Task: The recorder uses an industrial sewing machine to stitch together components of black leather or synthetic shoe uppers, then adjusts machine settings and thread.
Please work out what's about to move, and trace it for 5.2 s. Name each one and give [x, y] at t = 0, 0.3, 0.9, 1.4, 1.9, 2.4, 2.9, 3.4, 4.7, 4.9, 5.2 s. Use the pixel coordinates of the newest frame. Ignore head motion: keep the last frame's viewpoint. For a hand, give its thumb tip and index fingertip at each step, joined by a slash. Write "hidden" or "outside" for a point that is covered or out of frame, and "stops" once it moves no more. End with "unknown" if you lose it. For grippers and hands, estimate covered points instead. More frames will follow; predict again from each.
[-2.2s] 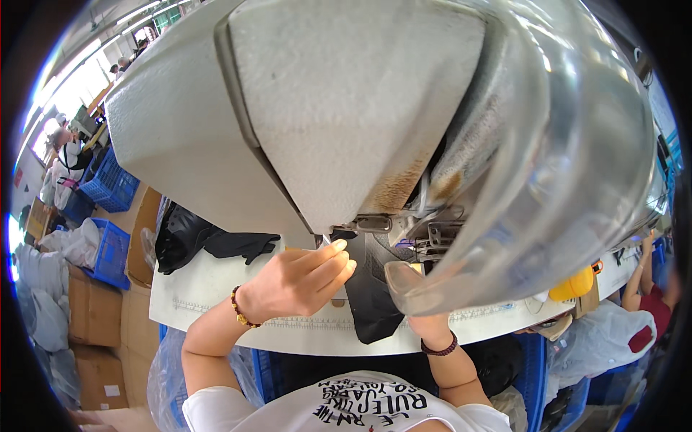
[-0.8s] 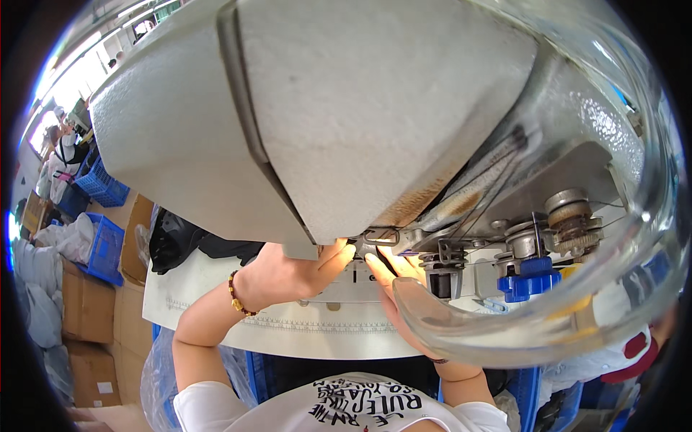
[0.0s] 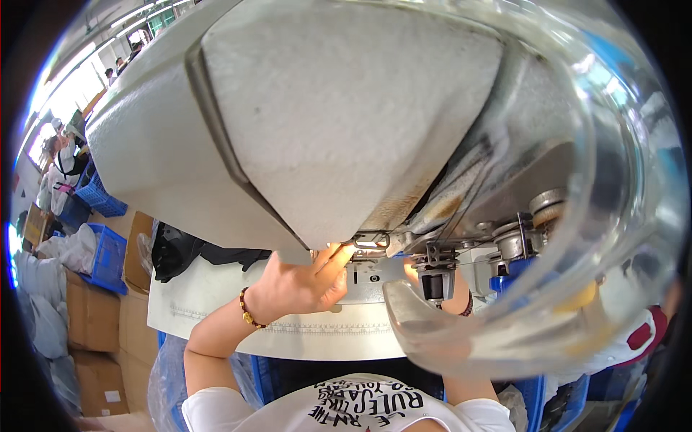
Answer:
black stitched shoe upper: hidden hidden [183, 167] [180, 217] [183, 243] stops
large black shoe upper panel: hidden hidden hidden hidden [494, 365] [487, 363] [488, 363] [488, 365] [362, 280] stops
small black leather panel: [232, 255] [232, 255] [232, 255] [232, 255] [232, 255] [232, 255] [232, 255] [281, 245] [286, 272] [296, 293] [296, 293]
left hand: [335, 273]/[346, 248] [312, 251]/[315, 237] [193, 218]/[187, 220] [178, 254]/[165, 249] [269, 221]/[262, 202] [260, 216]/[254, 196] [243, 224]/[237, 201] [263, 234]/[260, 212] [289, 268]/[281, 242] [314, 290]/[312, 269] [335, 286]/[352, 267]
right hand: [407, 278]/[408, 254] [437, 251]/[421, 242] [440, 282]/[435, 261] [437, 298]/[429, 283] [532, 343]/[534, 339] [502, 377]/[512, 361] [497, 364]/[505, 362] [503, 367]/[502, 364] [387, 286]/[367, 268] [392, 289]/[373, 267] [385, 295]/[370, 269]

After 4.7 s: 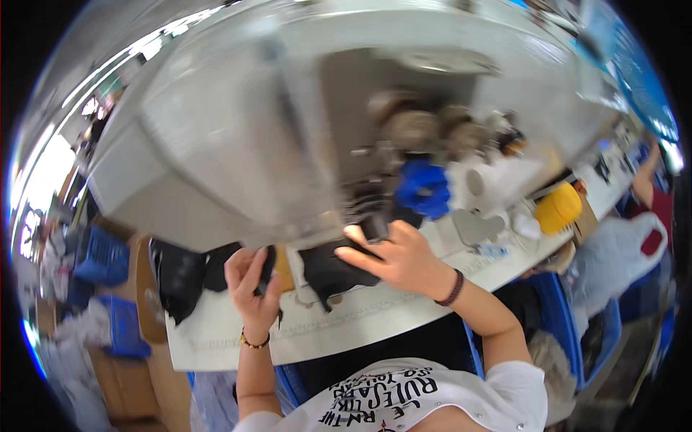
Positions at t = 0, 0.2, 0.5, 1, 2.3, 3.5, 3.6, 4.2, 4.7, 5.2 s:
large black shoe upper panel: [344, 265] [351, 264] [348, 265] [381, 298] [386, 309] [322, 270] [339, 272] [323, 306] [338, 273] [338, 271]
small black leather panel: [266, 272] [286, 284] [287, 286] [323, 329] [328, 327] [297, 280] [303, 279] [268, 284] [267, 273] [281, 269]
left hand: [277, 274]/[262, 251] [302, 286]/[292, 266] [320, 276]/[327, 254] [359, 323]/[360, 306] [352, 320]/[356, 301] [310, 286]/[313, 271] [312, 286]/[321, 268] [315, 282]/[318, 266] [306, 270]/[320, 244] [306, 265]/[318, 240]
right hand: [368, 263]/[341, 251] [375, 265]/[349, 249] [371, 273]/[348, 253] [361, 292]/[363, 255] [361, 243]/[354, 213] [370, 265]/[362, 251] [370, 267]/[360, 255] [374, 268]/[355, 258] stops

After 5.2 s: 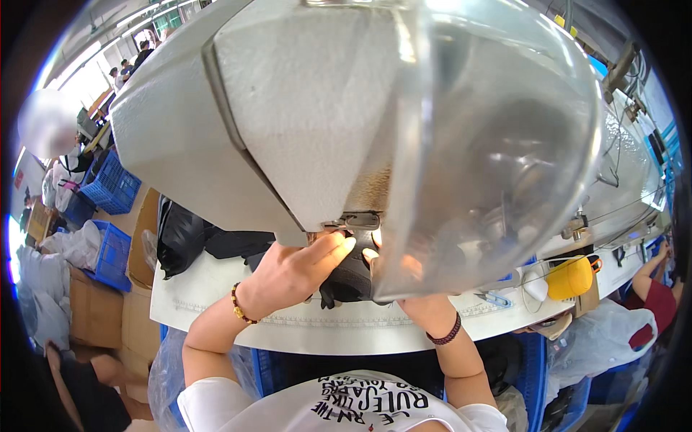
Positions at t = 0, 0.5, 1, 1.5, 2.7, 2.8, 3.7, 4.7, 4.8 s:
large black shoe upper panel: [353, 276] [352, 276] [335, 286] hidden [371, 283] [368, 286] [362, 287] [367, 294] [367, 282]
small black leather panel: [297, 259] [296, 254] [310, 267] [258, 283] [328, 252] [323, 253] [330, 258] stops
left hand: [325, 263]/[346, 243] [322, 264]/[346, 243] [326, 250]/[337, 238] [326, 274]/[337, 258] [335, 287]/[347, 265] [326, 285]/[337, 265] [341, 286]/[349, 270] [344, 308]/[355, 286] [347, 308]/[355, 285]
right hand: [391, 282]/[375, 268] [391, 280]/[372, 261] [388, 279]/[371, 264] [395, 271]/[388, 257] [371, 290]/[381, 263] [368, 289]/[377, 264] [374, 294]/[378, 275] stops

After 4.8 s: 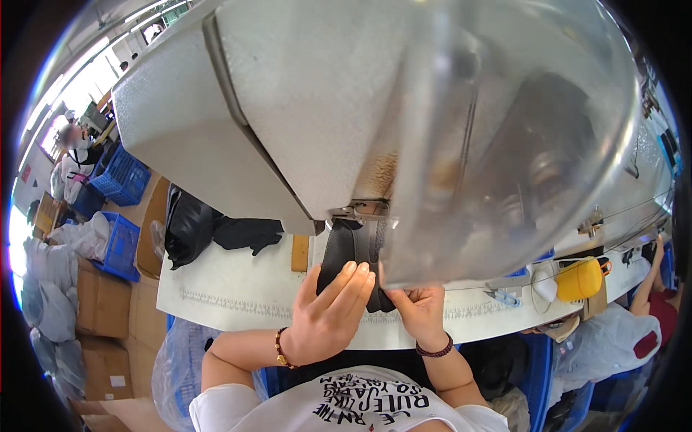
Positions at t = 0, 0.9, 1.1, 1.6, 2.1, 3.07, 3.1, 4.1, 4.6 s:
large black shoe upper panel: [375, 275] [380, 256] [380, 255] [370, 262] [379, 240] [370, 262] [370, 263] [375, 295] [377, 298]
small black leather panel: [339, 253] [334, 241] [335, 239] [312, 251] hidden hidden hidden hidden hidden
left hand: [354, 301]/[364, 279] [355, 280]/[366, 254] [354, 276]/[365, 251] [349, 263]/[360, 237] [351, 265]/[360, 242] [335, 253]/[359, 236] [334, 252]/[359, 235] [333, 251]/[343, 237] [337, 268]/[352, 248]
right hand: [387, 286]/[389, 268] [390, 264]/[393, 256] [391, 260]/[393, 253] [373, 260]/[381, 253] [363, 265]/[350, 270] [403, 267]/[393, 256] [402, 268]/[393, 256] [406, 278]/[396, 259] [406, 280]/[394, 262]

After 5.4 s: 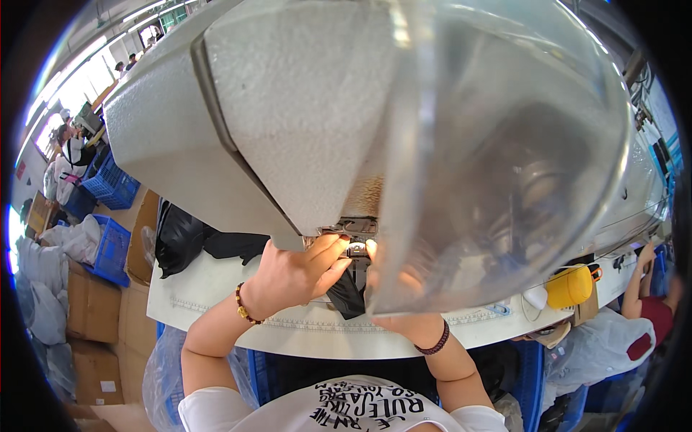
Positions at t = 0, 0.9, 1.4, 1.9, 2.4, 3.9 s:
large black shoe upper panel: [350, 292] [346, 285] hidden hidden hidden [340, 315]
left hand: [341, 262]/[337, 251] [343, 265]/[337, 251] [332, 257]/[318, 233] [321, 269]/[335, 257] [322, 269]/[337, 258] [335, 287]/[350, 265]
right hand: [368, 288]/[372, 252] [385, 273]/[382, 264] [418, 233]/[414, 214] [415, 232]/[410, 212] [411, 230]/[406, 207] [391, 281]/[376, 267]

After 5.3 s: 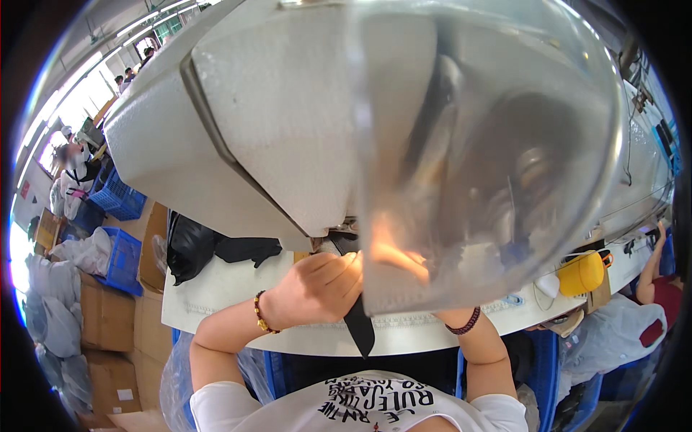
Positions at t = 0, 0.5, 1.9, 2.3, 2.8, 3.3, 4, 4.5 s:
large black shoe upper panel: [359, 313] [363, 303] [365, 265] [369, 262] stops
left hand: [342, 282]/[362, 266] [346, 273]/[362, 258] [344, 276]/[357, 247] [351, 280]/[360, 266] [365, 272]/[363, 253] [346, 271]/[355, 249] [346, 264]/[349, 248] [351, 269]/[354, 255]
right hand: [401, 273]/[387, 257] [411, 261]/[399, 252] [376, 292]/[365, 280] [374, 296]/[359, 286] [401, 266]/[394, 260] [393, 280]/[381, 259] [383, 273]/[382, 252] [392, 260]/[394, 234]

